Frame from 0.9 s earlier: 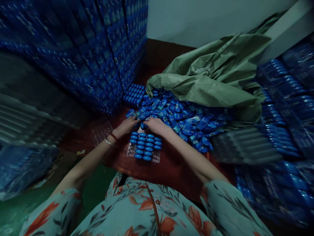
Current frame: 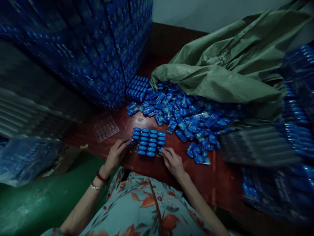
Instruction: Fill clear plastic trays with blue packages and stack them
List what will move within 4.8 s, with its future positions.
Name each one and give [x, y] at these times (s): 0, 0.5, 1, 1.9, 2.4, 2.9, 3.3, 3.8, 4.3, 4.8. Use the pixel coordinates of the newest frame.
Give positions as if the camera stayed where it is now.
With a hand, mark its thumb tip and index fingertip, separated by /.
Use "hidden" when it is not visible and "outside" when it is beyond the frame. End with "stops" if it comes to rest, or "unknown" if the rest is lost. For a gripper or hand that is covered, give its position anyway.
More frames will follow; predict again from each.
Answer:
blue package: [133, 111] [133, 111] [130, 109] [125, 148] [134, 145] stops
blue package: hidden hidden [171, 124] [160, 153] [160, 151] stops
blue package: hidden hidden hidden [170, 142] [170, 142] [170, 142] [172, 151] [150, 156] [123, 148] [124, 151]
blue package: hidden hidden hidden [179, 143] [179, 143] [179, 142] [193, 153] [168, 157] [160, 153] [161, 151]
left hand: [126, 147]/[132, 142] [132, 145]/[140, 142] [136, 113]/[133, 108] [123, 151]/[121, 146] [131, 150]/[140, 146] [170, 158]/[180, 152] [181, 151]/[182, 148] [147, 161]/[154, 157] [125, 148]/[120, 140] [122, 154]/[124, 148]
right hand: [164, 153]/[159, 149] [160, 150]/[156, 147] [168, 125]/[171, 118] [163, 157]/[157, 153] [161, 155]/[155, 148] [181, 149]/[179, 140] [196, 144]/[198, 140] [172, 160]/[170, 153] [166, 157]/[157, 154] [168, 157]/[157, 149]

